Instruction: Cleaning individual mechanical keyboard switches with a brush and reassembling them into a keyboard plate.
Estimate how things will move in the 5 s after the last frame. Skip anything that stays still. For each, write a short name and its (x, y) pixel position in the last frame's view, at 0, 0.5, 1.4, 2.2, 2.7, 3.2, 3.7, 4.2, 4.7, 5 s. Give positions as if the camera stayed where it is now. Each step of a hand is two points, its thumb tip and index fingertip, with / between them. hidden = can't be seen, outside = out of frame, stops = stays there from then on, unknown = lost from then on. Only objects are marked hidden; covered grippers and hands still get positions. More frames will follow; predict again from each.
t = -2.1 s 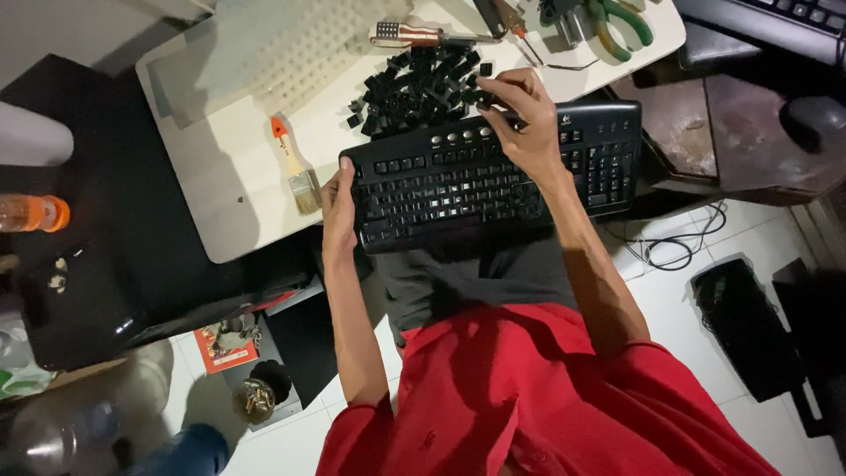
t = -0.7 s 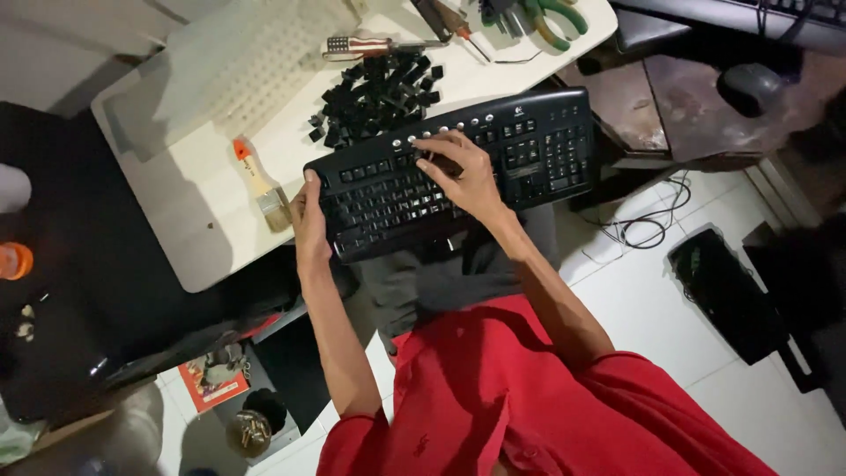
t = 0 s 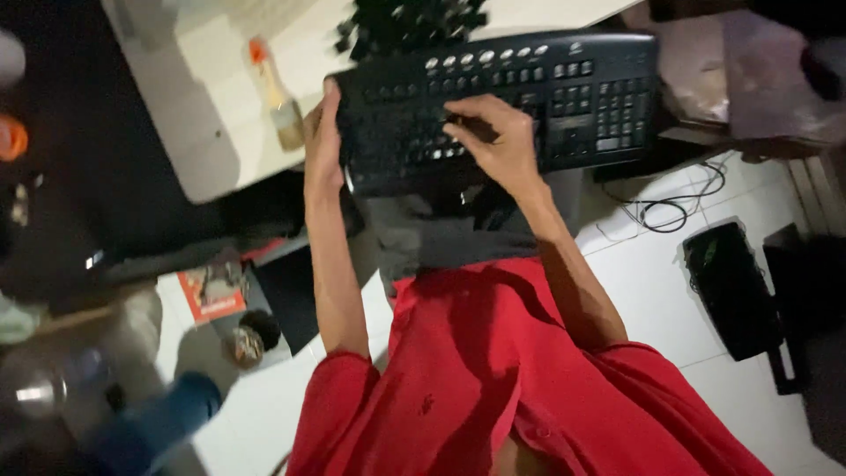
black keyboard with keycaps removed: (492, 112) (479, 110) (474, 125) (479, 130) (483, 134) (487, 127) stops
small black keycap: (451, 118) (404, 164) (385, 167) (416, 156) (400, 166) (400, 161) (397, 165) (394, 168) stops
left hand: (332, 80)/(344, 89) (326, 70)/(335, 74) (368, 62)/(380, 91) (394, 62)/(399, 92) (395, 64)/(393, 98) (369, 117)/(374, 99) (371, 113)/(379, 112) (359, 118)/(373, 127) (387, 158)/(383, 155) (396, 172)/(387, 165)
right hand: (447, 130)/(448, 109) (410, 174)/(408, 154) (394, 177)/(390, 158) (427, 165)/(413, 146) (407, 178)/(405, 157) (400, 168)/(402, 153) (398, 170)/(397, 157) (400, 177)/(399, 162) (395, 175)/(391, 163) (394, 175)/(388, 163)

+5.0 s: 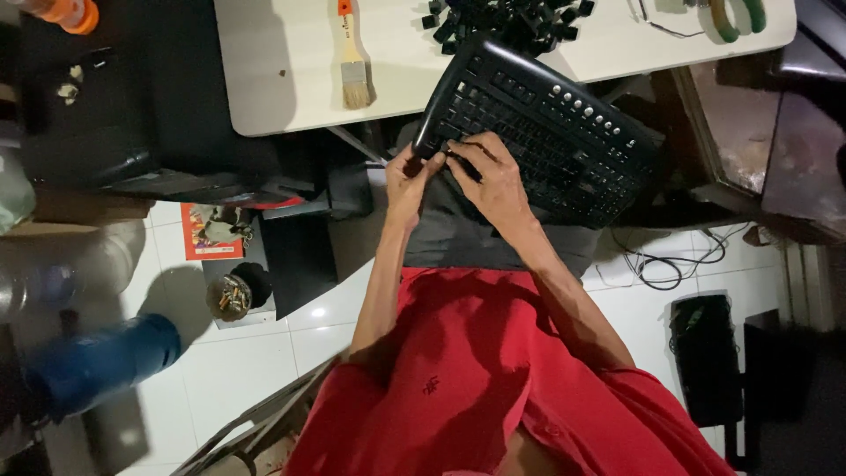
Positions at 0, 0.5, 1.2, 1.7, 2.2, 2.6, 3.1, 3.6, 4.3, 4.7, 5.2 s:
black keyboard with keycaps removed: (539, 134) (536, 133) (536, 136) (546, 141) (553, 148) (555, 156) stops
left hand: (442, 158)/(436, 150) (443, 155)/(436, 152) (446, 148)/(432, 145) (448, 154)/(437, 150) (449, 161)/(439, 155) (454, 165)/(444, 160) (457, 166)/(448, 166) (460, 170)/(452, 173) stops
right hand: (449, 158)/(447, 144) (449, 158)/(451, 141) (447, 152)/(442, 143) (444, 152)/(443, 151) (450, 164)/(452, 155) (453, 169)/(455, 164) (456, 171)/(454, 165) (466, 174)/(465, 161) (468, 168)/(466, 164) (462, 174)/(461, 166) (462, 176)/(460, 167)

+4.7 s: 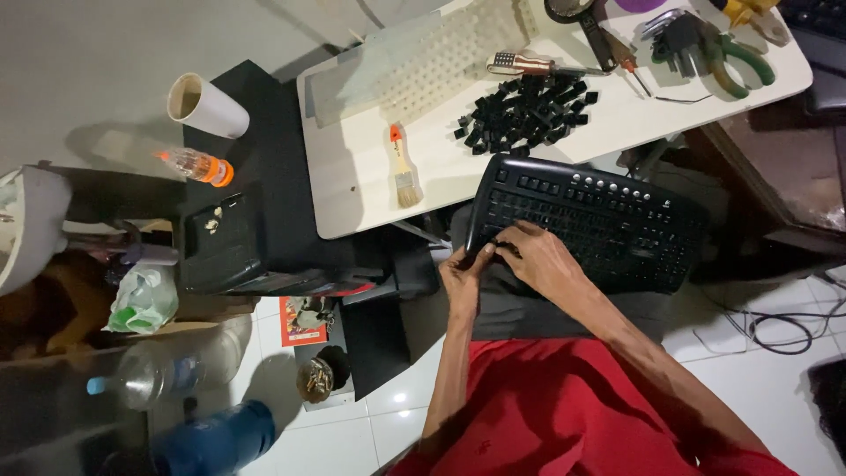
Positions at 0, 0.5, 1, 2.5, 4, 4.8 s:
black keyboard with keycaps removed: (586, 223) (586, 224) (588, 208) (594, 210) (613, 218) (595, 202)
small black keycap: hidden hidden hidden (583, 184) (591, 175) (612, 196)
left hand: (494, 246)/(489, 247) (494, 247)/(489, 250) (490, 222)/(489, 226) (518, 171)/(525, 163) (560, 179)/(555, 198) (602, 219)/(589, 226)
right hand: (499, 247)/(498, 241) (500, 250)/(497, 242) (511, 228)/(509, 222) (586, 192)/(580, 175) (592, 182)/(596, 163) (612, 204)/(615, 181)

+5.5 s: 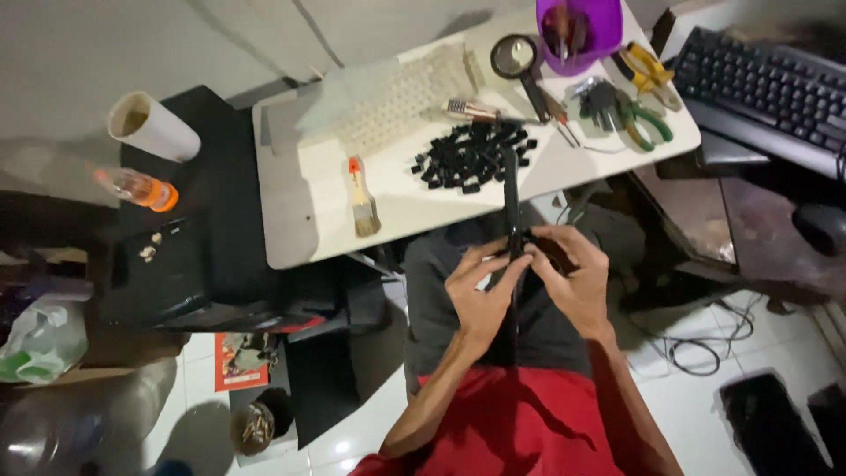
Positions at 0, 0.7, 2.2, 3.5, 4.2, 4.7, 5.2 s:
black keyboard with keycaps removed: (514, 251) (522, 236) (520, 240) (521, 238) (520, 248) (517, 245) (518, 240)
left hand: (529, 256)/(515, 260) (531, 255)/(519, 254) (498, 261)/(476, 236) (521, 254)/(505, 235) (528, 265)/(509, 236) (522, 270)/(512, 246) (525, 265)/(514, 238)
right hand: (536, 248)/(534, 229) (534, 243)/(539, 229) (524, 247)/(530, 231) (530, 243)/(530, 228) (534, 248)/(532, 238) (541, 257)/(530, 246) (550, 247)/(537, 235)

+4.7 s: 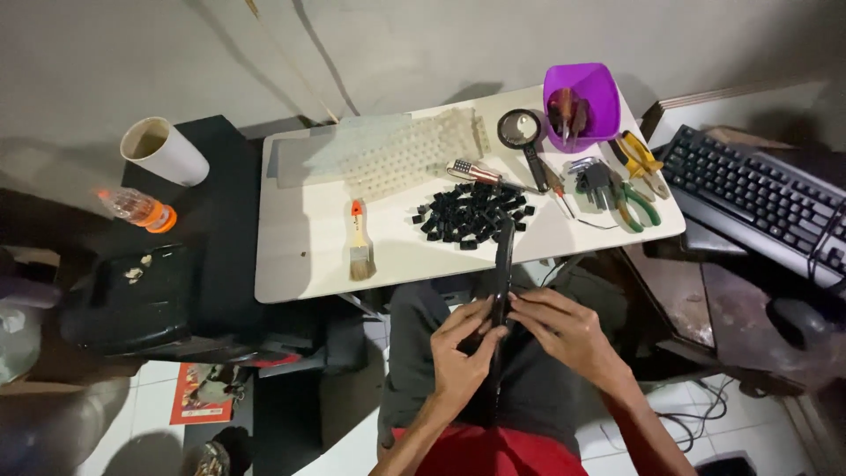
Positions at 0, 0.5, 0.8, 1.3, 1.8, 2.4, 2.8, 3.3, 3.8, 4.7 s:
black keyboard with keycaps removed: (500, 307) (501, 301) (502, 301) (503, 298) (501, 303) (458, 311) (430, 318) (430, 320) (429, 323) (451, 311)
wide black keycap: (468, 245) (468, 245) (468, 245) (468, 245) (468, 245) (468, 245) (468, 245) (463, 243) (490, 233) (504, 245)
left hand: (503, 332)/(495, 307) (507, 327)/(497, 300) (507, 327)/(498, 300) (509, 328)/(501, 300) (503, 326)/(497, 303) (451, 330)/(430, 311) (411, 331)/(387, 317) (411, 332)/(391, 316) (412, 335)/(389, 321) (429, 328)/(410, 314)
right hand: (521, 321)/(512, 308) (530, 311)/(519, 298) (528, 312)/(520, 301) (529, 316)/(519, 303) (520, 311)/(511, 307) (500, 279)/(496, 272) (489, 248)/(484, 236) (467, 251)/(465, 241) (494, 233)/(483, 221) (510, 248)/(496, 235)

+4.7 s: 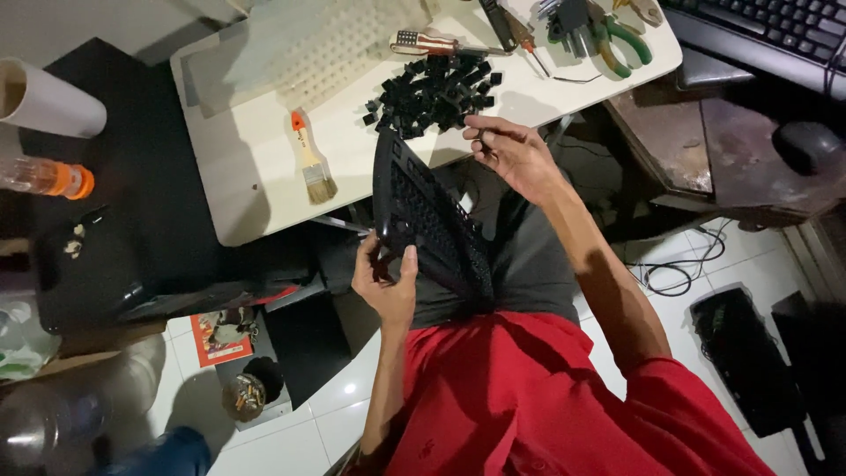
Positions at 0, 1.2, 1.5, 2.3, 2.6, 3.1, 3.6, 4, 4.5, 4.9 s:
wide black keycap: (476, 134) (517, 160) (498, 174) (397, 223) (389, 224) (377, 230) (381, 227) (391, 225) (376, 223) (366, 214)
left hand: (408, 246)/(385, 235) (412, 230)/(389, 207) (384, 260)/(364, 241) (354, 258)/(343, 253) (365, 254)/(358, 250) (382, 258)/(376, 254) (387, 255)/(382, 247) (402, 236)/(398, 225) (386, 243)/(378, 242) (361, 226)/(365, 217)
right hand: (487, 133)/(470, 120) (514, 153)/(500, 150) (489, 171)/(480, 147) (412, 215)/(405, 197) (399, 217)/(401, 200) (397, 213)/(395, 199) (400, 218)/(399, 200) (412, 215)/(409, 189) (402, 214)/(397, 201) (398, 214)/(386, 193)

